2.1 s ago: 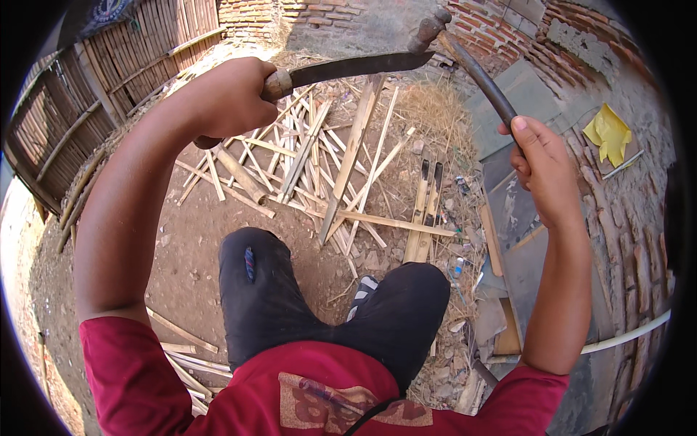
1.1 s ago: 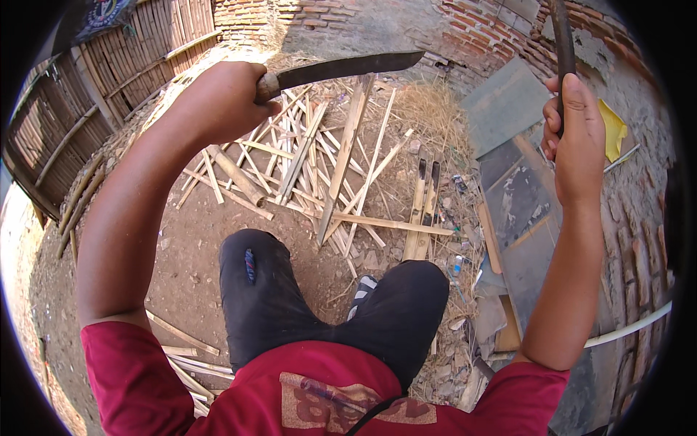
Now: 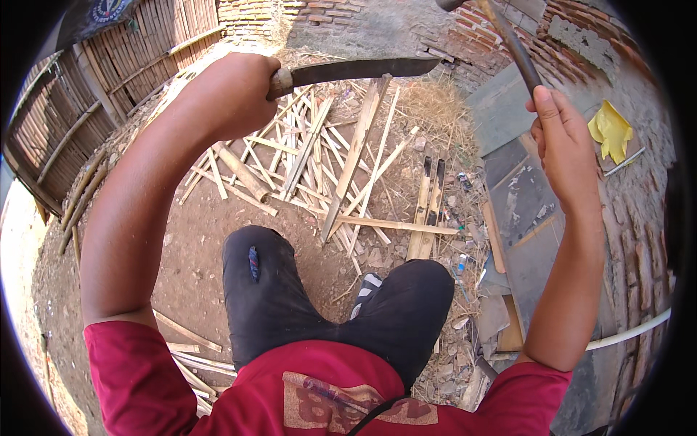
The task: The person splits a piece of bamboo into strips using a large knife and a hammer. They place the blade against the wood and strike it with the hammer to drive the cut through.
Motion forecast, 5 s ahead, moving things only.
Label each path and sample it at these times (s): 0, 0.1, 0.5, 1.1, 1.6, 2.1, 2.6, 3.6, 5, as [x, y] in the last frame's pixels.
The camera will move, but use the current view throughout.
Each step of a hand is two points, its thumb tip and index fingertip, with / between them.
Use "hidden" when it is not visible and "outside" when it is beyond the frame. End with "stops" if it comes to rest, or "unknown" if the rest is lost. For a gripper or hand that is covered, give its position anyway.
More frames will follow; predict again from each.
large knife with wooden handle: [327, 72] [330, 73] [329, 75] [326, 85] [325, 86] [317, 87] [318, 93] [318, 108] [311, 134]
hammer: [516, 51] [554, 47] [543, 47] [484, 68] [515, 54] [519, 55] [519, 57] [444, 111] [432, 132]
left hand: [267, 93]/[261, 89] [270, 94]/[265, 91] [269, 98]/[266, 95] [266, 104]/[264, 101] [262, 109]/[265, 105] [257, 114]/[260, 107] [261, 117]/[263, 112] [266, 126]/[263, 124] [262, 152]/[262, 148]
right hand: [539, 88]/[536, 119] [546, 84]/[537, 112] [545, 88]/[532, 112] [514, 109]/[507, 131] [524, 98]/[515, 123] [519, 103]/[510, 126] [509, 110]/[507, 131] [474, 138]/[483, 153] [458, 160]/[460, 171]

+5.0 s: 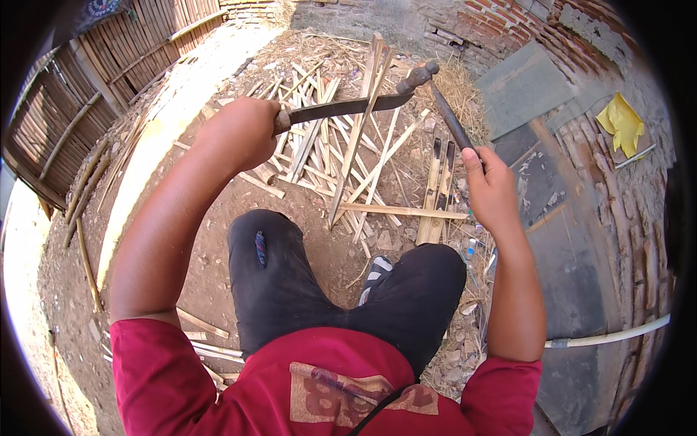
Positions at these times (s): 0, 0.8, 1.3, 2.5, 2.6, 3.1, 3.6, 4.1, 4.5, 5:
large knife with wooden handle: [320, 111] [328, 119] [323, 120] [321, 130] [327, 132] [327, 135] [330, 141] [327, 146] [324, 147] [320, 150]
hammer: [448, 112] [453, 108] [446, 126] [467, 115] [430, 143] [430, 151] [438, 143] [428, 146] [416, 160] [415, 163]
left hand: [267, 131]/[267, 127] [276, 136]/[279, 134] [274, 137]/[274, 133] [276, 145]/[278, 144] [280, 148]/[283, 145] [281, 149]/[282, 147] [284, 151]/[283, 149] [282, 157]/[282, 155] [285, 158]/[280, 158] [279, 163]/[276, 160]
right hand: [475, 142]/[476, 153] [471, 145]/[468, 159] [466, 161]/[469, 169] [465, 158]/[462, 163] [445, 176]/[446, 180] [446, 181]/[449, 183] [448, 175]/[445, 183] [440, 178]/[442, 181] [430, 188]/[431, 194] [423, 190]/[421, 199]

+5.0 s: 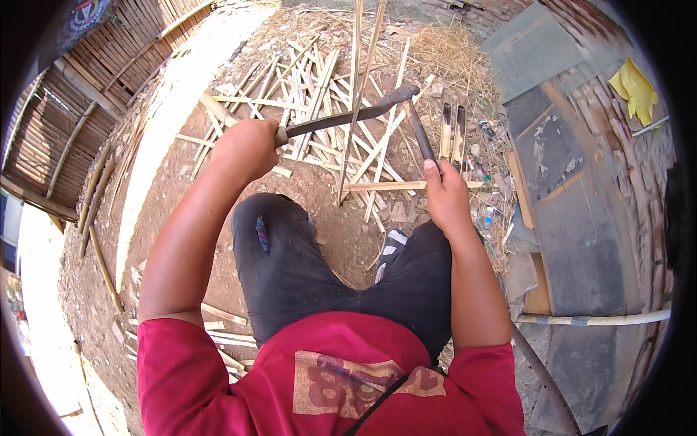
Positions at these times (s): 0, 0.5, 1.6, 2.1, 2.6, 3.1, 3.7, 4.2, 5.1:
large knife with wooden handle: [315, 124] [312, 130] [264, 129] [274, 130] [282, 138] [290, 143] [278, 143] [285, 145] [287, 149]
hammer: [419, 130] [416, 131] [413, 118] [362, 130] [372, 122] [387, 118] [396, 91] stops
long bamboo slat: [356, 107] [353, 111] [290, 117] [302, 113] [314, 113] [325, 115] [308, 118] [314, 118] [316, 119]
left hand: [272, 144]/[269, 141] [271, 147]/[268, 145] [231, 163]/[222, 158] [236, 161]/[231, 157] [242, 163]/[238, 161] [248, 165]/[247, 162] [238, 170]/[240, 166] [246, 170]/[245, 167] [248, 174]/[249, 170]
right hand: [431, 159]/[430, 168] [424, 158]/[426, 171] [424, 155]/[417, 169] [382, 147]/[391, 153] [387, 145]/[397, 148] [400, 147]/[404, 156] [398, 136]/[400, 141] stops

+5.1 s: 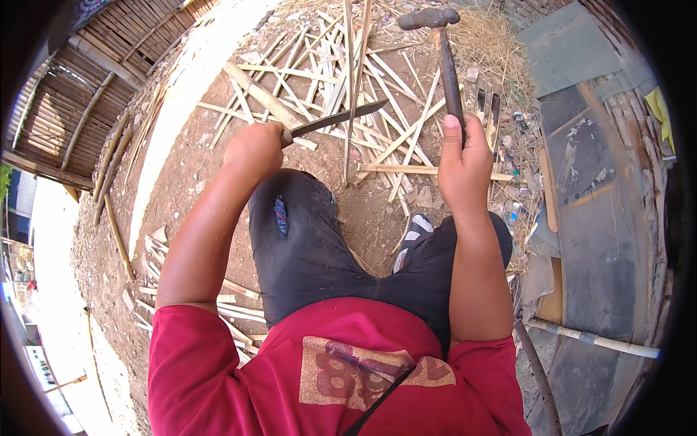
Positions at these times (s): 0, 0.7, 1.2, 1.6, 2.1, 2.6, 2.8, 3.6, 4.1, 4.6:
large knife with wooden handle: [319, 123] [325, 129] [319, 132] [319, 135] [318, 136] [317, 137] [317, 137] [316, 130] stops
hammer: [449, 72] [403, 129] [396, 124] [393, 136] [391, 134] [390, 128] [416, 86] [372, 139] [388, 130] [393, 130]
right hand: [445, 119]/[444, 124] [413, 156]/[418, 159] [410, 154]/[415, 157] [406, 156]/[410, 159] [402, 155]/[408, 161] [398, 155]/[404, 162] [411, 130]/[414, 135] [391, 160]/[403, 164] [395, 150]/[402, 156] [402, 147]/[407, 155]

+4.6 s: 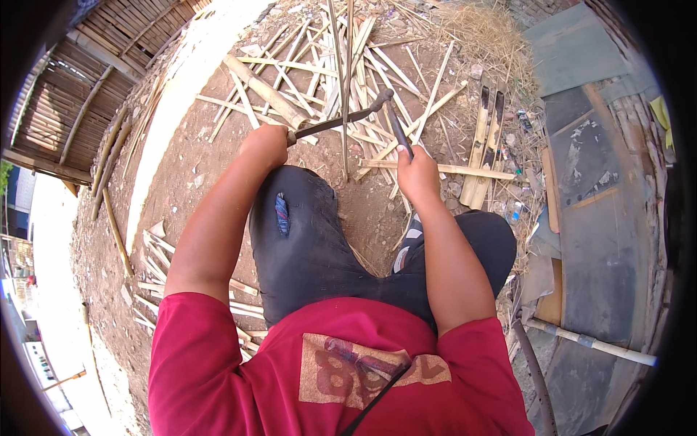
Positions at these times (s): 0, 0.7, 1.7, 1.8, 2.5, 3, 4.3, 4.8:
large knife with wooden handle: [320, 126] [321, 127] [323, 129] [321, 132] [321, 134] [321, 137] [315, 144] [315, 145]
hammer: [396, 125] [426, 82] [386, 116] [384, 130] [410, 93] [400, 94] [402, 94] [390, 115]
long bamboo slat: [344, 87] [345, 94] [347, 96] [344, 94] [345, 96] [344, 100] [337, 103] [336, 102]
left hand: [287, 142]/[281, 141] [282, 146]/[283, 142] [280, 150]/[286, 143] [280, 150]/[286, 143] [281, 152]/[282, 146] [280, 155]/[284, 150] [277, 164]/[282, 157] [278, 167]/[283, 159]
right hand: [405, 143]/[410, 151] [414, 123]/[415, 130] [398, 139]/[401, 147] [395, 145]/[400, 153] [406, 126]/[407, 136] [402, 123]/[405, 131] [399, 125]/[403, 131] [387, 148]/[394, 155]

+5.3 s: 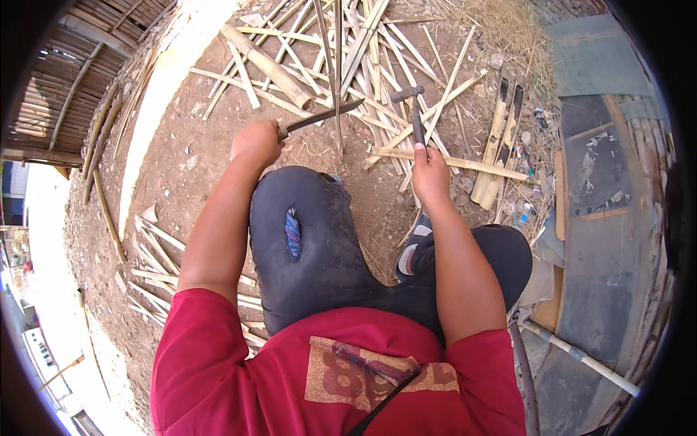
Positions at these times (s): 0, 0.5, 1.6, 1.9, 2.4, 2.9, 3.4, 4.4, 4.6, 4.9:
large knife with wooden handle: [311, 119] [315, 117] [315, 124] [315, 121] [313, 122] [315, 125] [313, 127] [315, 132] stops
hammer: [417, 121] [400, 84] [372, 117] [387, 86] [374, 103] [370, 121] [371, 125] [364, 120] [373, 89] [371, 115]
long bamboo slat: [333, 76] [340, 71] [347, 71] [338, 73] [337, 72] [337, 70] [334, 71] [341, 75] [330, 81] [330, 80]
left hand: [281, 143]/[275, 136] [288, 142]/[277, 137] [283, 145]/[282, 142] [281, 147]/[282, 143] [280, 147]/[282, 144] [280, 150]/[281, 146] [279, 152]/[280, 148] stops
right hand: [418, 145]/[418, 160] [400, 112]/[401, 125] [379, 139]/[386, 145] [387, 116]/[392, 120] [376, 130]/[384, 138] [381, 141]/[385, 147] [375, 145]/[382, 151] [371, 139]/[379, 146] [373, 118]/[376, 125] [374, 136]/[382, 143]

